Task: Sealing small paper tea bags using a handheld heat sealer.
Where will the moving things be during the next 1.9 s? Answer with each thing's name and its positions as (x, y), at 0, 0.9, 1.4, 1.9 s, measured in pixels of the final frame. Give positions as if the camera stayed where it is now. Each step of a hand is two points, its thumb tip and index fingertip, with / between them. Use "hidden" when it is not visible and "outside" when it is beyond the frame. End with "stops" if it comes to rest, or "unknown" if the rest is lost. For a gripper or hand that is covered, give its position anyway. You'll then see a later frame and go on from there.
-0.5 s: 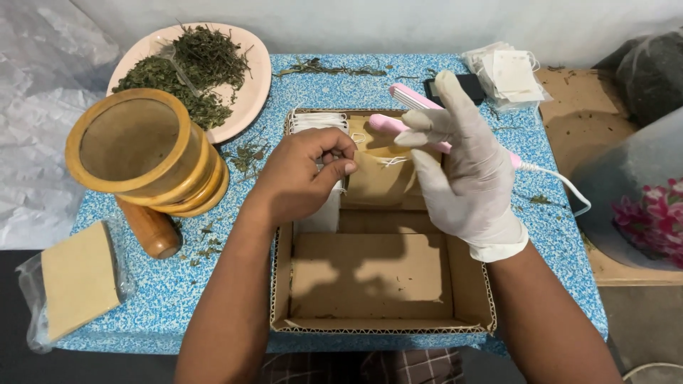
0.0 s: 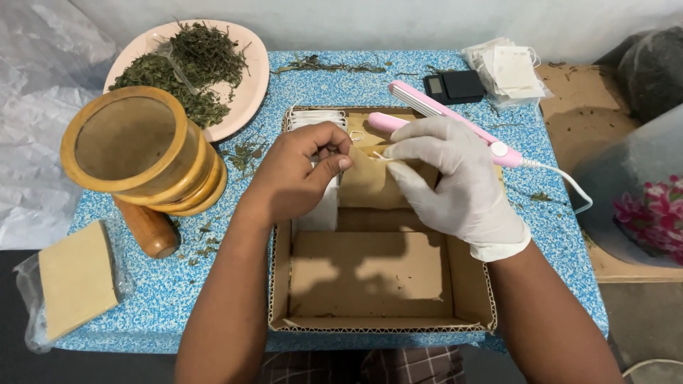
left hand: (343, 161)/(345, 160) (366, 171)/(365, 153) (373, 186)/(372, 150) (354, 165)/(351, 132)
right hand: (393, 164)/(387, 159) (391, 161)/(384, 161) (390, 168)/(388, 167) (403, 149)/(385, 117)

